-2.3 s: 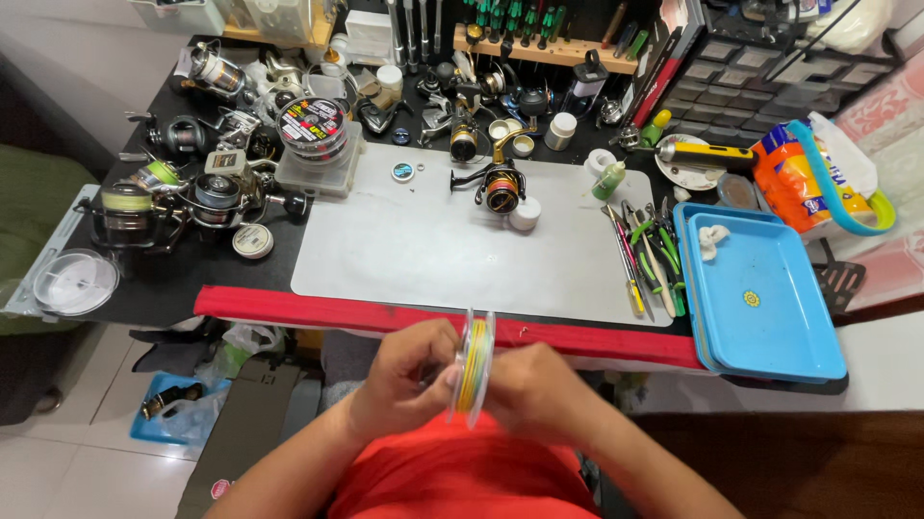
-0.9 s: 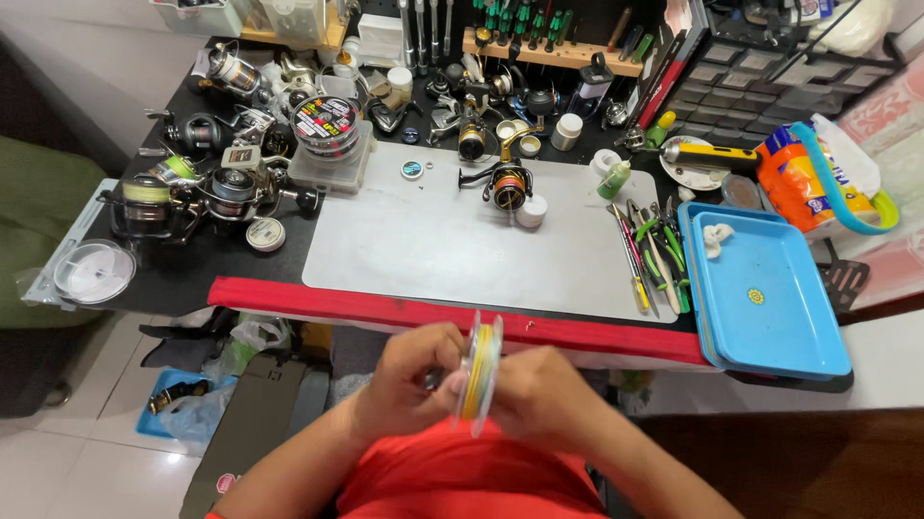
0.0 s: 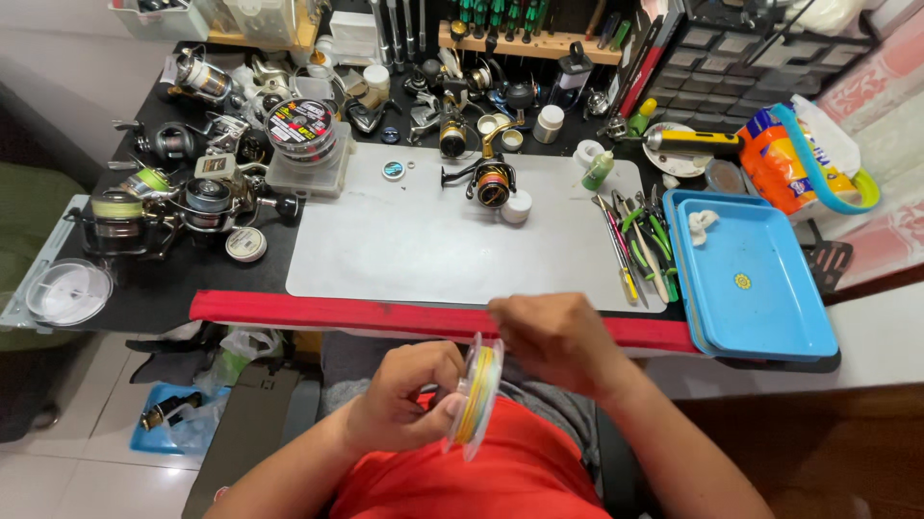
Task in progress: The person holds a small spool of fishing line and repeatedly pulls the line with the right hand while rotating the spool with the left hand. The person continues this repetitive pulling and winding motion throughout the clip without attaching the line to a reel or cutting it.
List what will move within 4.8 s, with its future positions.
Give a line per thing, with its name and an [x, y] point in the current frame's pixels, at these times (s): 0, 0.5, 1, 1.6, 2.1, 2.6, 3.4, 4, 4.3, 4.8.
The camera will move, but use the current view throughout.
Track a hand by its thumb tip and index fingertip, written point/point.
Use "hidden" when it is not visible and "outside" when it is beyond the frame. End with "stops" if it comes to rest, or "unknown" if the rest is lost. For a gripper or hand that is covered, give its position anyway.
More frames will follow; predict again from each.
clear spool of multicolored fishing line: [475, 395] [471, 385] [465, 380] [461, 333] [461, 319] [461, 337] [460, 393] [450, 350] [477, 402] [486, 367]
left hand: [459, 392]/[445, 396] [456, 394]/[442, 392] [448, 388]/[433, 387] [448, 337]/[432, 349] [450, 321]/[433, 333] [451, 340]/[437, 350] [442, 399]/[427, 399] [440, 357]/[424, 365] [462, 409]/[447, 408] [477, 374]/[464, 372]
right hand: [490, 340]/[487, 328] [472, 365]/[491, 371] [473, 375]/[485, 378] [449, 439]/[476, 447] [450, 424]/[471, 432] [457, 451]/[473, 462] [445, 408]/[453, 413] [451, 426]/[462, 434] [490, 344]/[489, 343] [498, 336]/[490, 324]

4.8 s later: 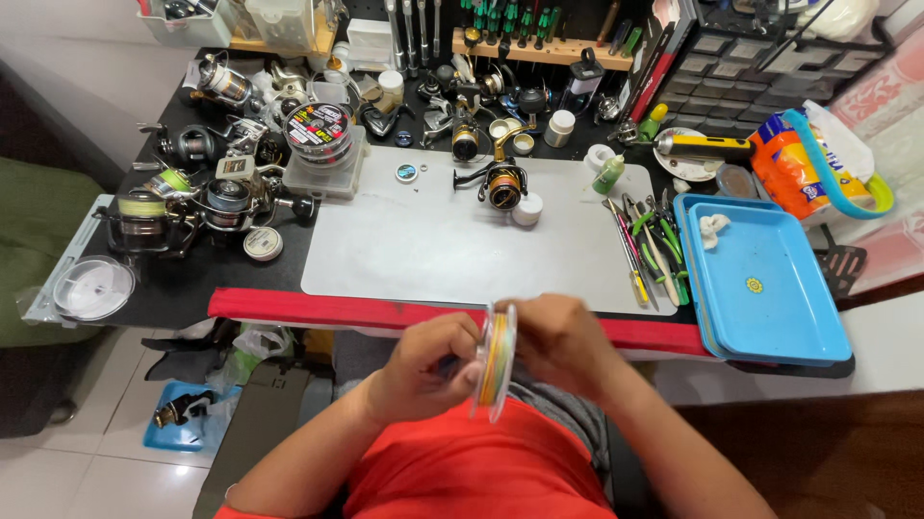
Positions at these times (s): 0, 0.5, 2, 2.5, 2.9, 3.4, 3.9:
clear spool of multicolored fishing line: [494, 362] [504, 357] [488, 345] [489, 351] [491, 391] [482, 395] [482, 380]
left hand: [486, 369]/[473, 367] [492, 365]/[471, 366] [474, 352]/[455, 354] [472, 359]/[453, 360] [473, 403]/[460, 396] [465, 408]/[453, 400] [468, 391]/[452, 387]
right hand: [506, 333]/[498, 321] [491, 364]/[504, 362] [474, 398]/[484, 408] [479, 385]/[471, 389] [501, 350]/[496, 331] [490, 354]/[486, 347] [474, 381]/[483, 377]

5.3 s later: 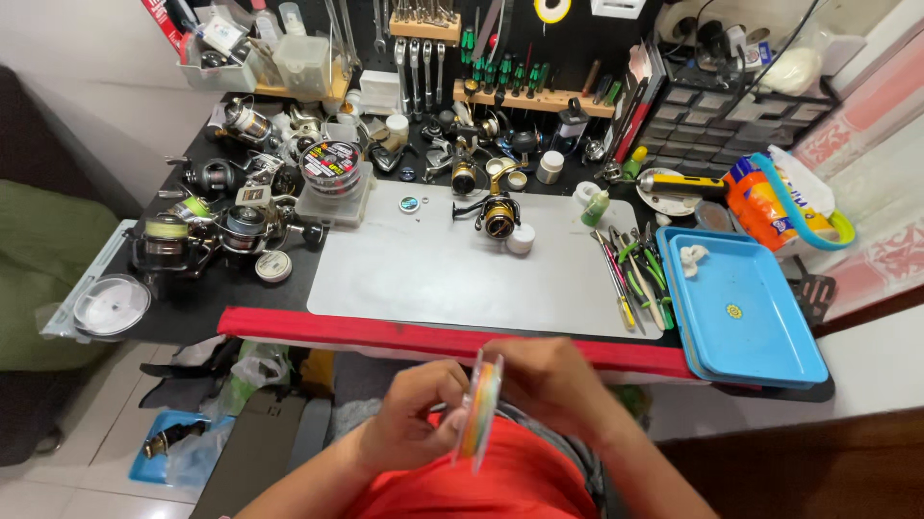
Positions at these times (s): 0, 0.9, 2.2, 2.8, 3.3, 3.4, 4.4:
clear spool of multicolored fishing line: [479, 409] [490, 397] [491, 362] [504, 402] [503, 390] [492, 386] [480, 395]
left hand: [465, 415]/[452, 415] [475, 400]/[460, 402] [481, 364]/[465, 374] [491, 403]/[473, 409] [493, 390]/[473, 397] [478, 391]/[468, 397] [461, 400]/[453, 401]
right hand: [484, 373]/[487, 372] [513, 344]/[505, 331] [523, 369]/[516, 366] [526, 346]/[523, 353] [523, 349]/[520, 355] [512, 339]/[509, 342] [502, 363]/[491, 353]

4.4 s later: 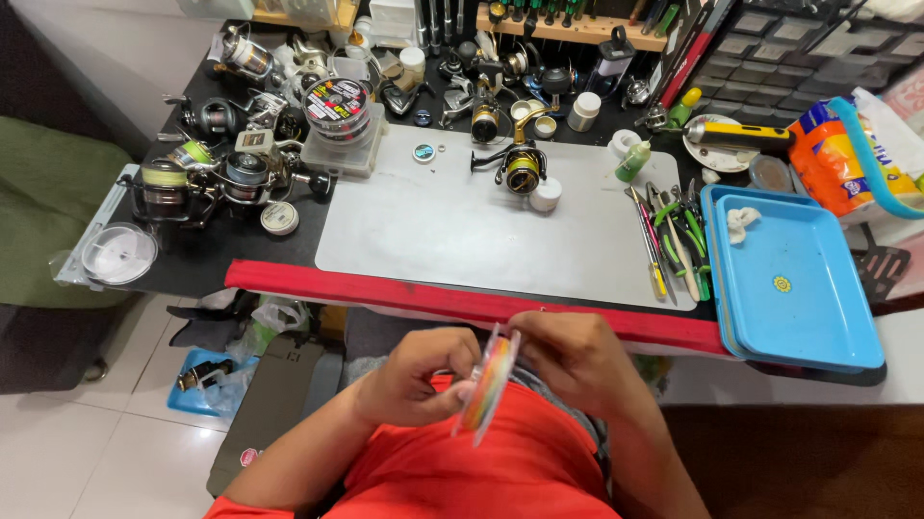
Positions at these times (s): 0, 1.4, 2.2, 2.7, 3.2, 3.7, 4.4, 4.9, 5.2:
clear spool of multicolored fishing line: [489, 383] [503, 404] [502, 344] [502, 342] [505, 352] [499, 341] [490, 400] [494, 389] [482, 315]
left hand: [469, 390]/[461, 387] [488, 408]/[475, 402] [490, 350]/[472, 356] [491, 348]/[474, 354] [492, 356]/[474, 362] [487, 347]/[470, 352] [478, 403]/[463, 404] [482, 390]/[465, 397] [473, 320]/[458, 328]
right hand: [517, 344]/[505, 333] [536, 344]/[528, 335] [528, 385]/[517, 389] [527, 377]/[513, 380] [519, 385]/[508, 387] [525, 376]/[517, 382] [518, 333]/[511, 328] [516, 326]/[514, 329] [477, 397]/[481, 402]

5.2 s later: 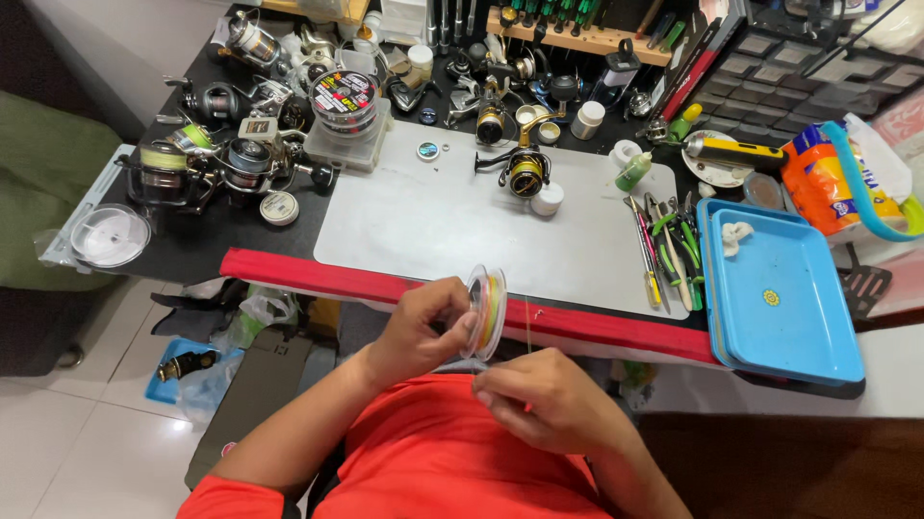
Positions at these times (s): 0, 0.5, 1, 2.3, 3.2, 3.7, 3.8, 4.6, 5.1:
clear spool of multicolored fishing line: [485, 313] [486, 314] [491, 295] [511, 382] [501, 333] [491, 313] [505, 356] [488, 305] [499, 296]
left hand: [476, 317]/[460, 325] [475, 318]/[461, 327] [476, 297]/[465, 308] [497, 384]/[479, 386] [489, 339]/[472, 345] [480, 318]/[466, 324] [493, 358]/[475, 366] [480, 305]/[465, 310] [487, 303]/[471, 308]
right hand: [479, 394]/[483, 399] [483, 394]/[486, 400] [474, 383]/[466, 378] [536, 318]/[528, 308] [520, 393]/[503, 391] [508, 400]/[493, 399] [538, 349]/[527, 344] [484, 374]/[488, 376] [493, 378]/[492, 374]

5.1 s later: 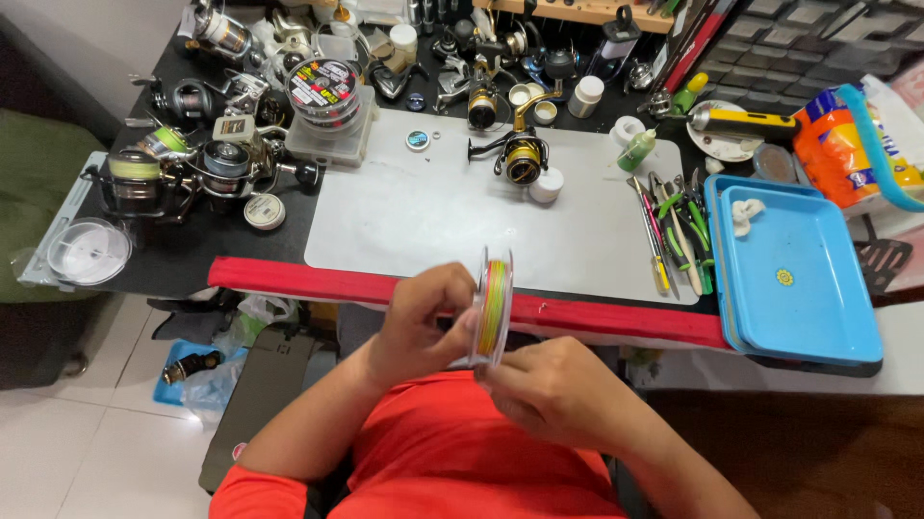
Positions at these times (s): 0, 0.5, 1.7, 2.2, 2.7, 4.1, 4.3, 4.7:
clear spool of multicolored fishing line: [492, 306] [491, 307] [512, 340] [514, 350] [507, 361] [496, 337] [477, 347] [500, 379]
left hand: [480, 315]/[464, 319] [475, 309]/[461, 314] [497, 340]/[478, 349] [499, 356]/[480, 359] [496, 367]/[478, 369] [483, 341]/[470, 348] [468, 352]/[450, 353] [483, 387]/[473, 384]
right hand: [490, 391]/[490, 386] [488, 373]/[494, 374] [550, 342]/[539, 334] [553, 338]/[537, 323] [544, 331]/[543, 325] [518, 359]/[507, 353] [484, 352]/[482, 338] [531, 306]/[526, 304]

